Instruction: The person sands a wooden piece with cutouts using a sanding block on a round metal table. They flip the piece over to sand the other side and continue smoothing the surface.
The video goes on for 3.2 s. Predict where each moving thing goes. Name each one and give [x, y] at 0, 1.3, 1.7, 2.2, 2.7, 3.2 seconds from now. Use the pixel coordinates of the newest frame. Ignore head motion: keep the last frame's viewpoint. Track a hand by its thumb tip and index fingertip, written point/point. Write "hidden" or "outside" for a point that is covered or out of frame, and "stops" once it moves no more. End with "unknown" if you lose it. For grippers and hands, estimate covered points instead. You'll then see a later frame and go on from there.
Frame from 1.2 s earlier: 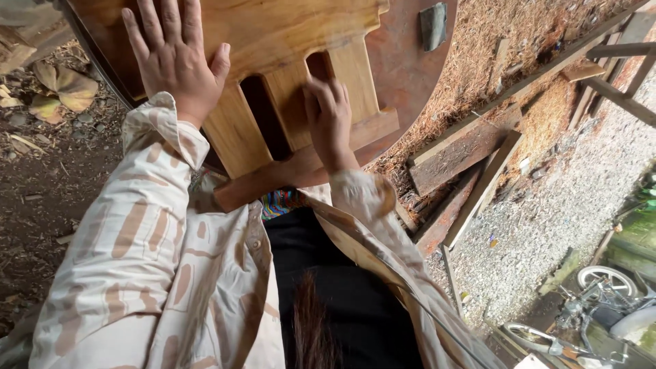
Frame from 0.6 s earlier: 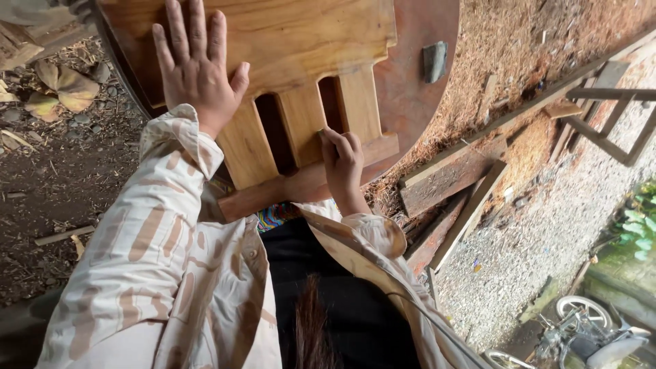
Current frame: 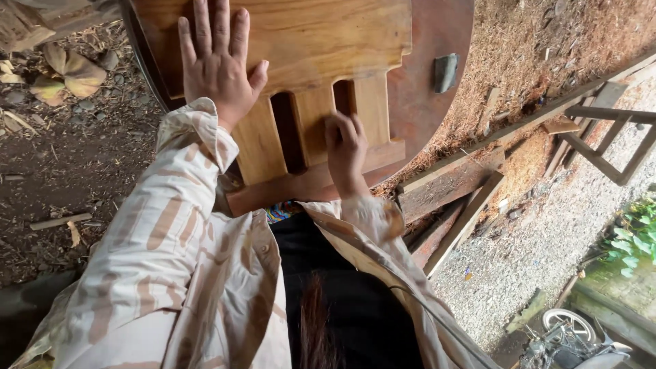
dark folded sanding pad: [334, 129] [318, 126] [309, 100] [328, 115] [291, 98] [307, 68]
left hand: [267, 62]/[245, 8] [266, 62]/[245, 8] [284, 78]/[245, 6] [270, 95]/[258, 48] [228, 73]/[142, 15] [228, 72]/[139, 14]
right hand: [332, 124]/[330, 116] [316, 121]/[314, 112] [309, 95]/[308, 82] [327, 130]/[339, 109] [301, 78]/[292, 89] [319, 55]/[319, 59]

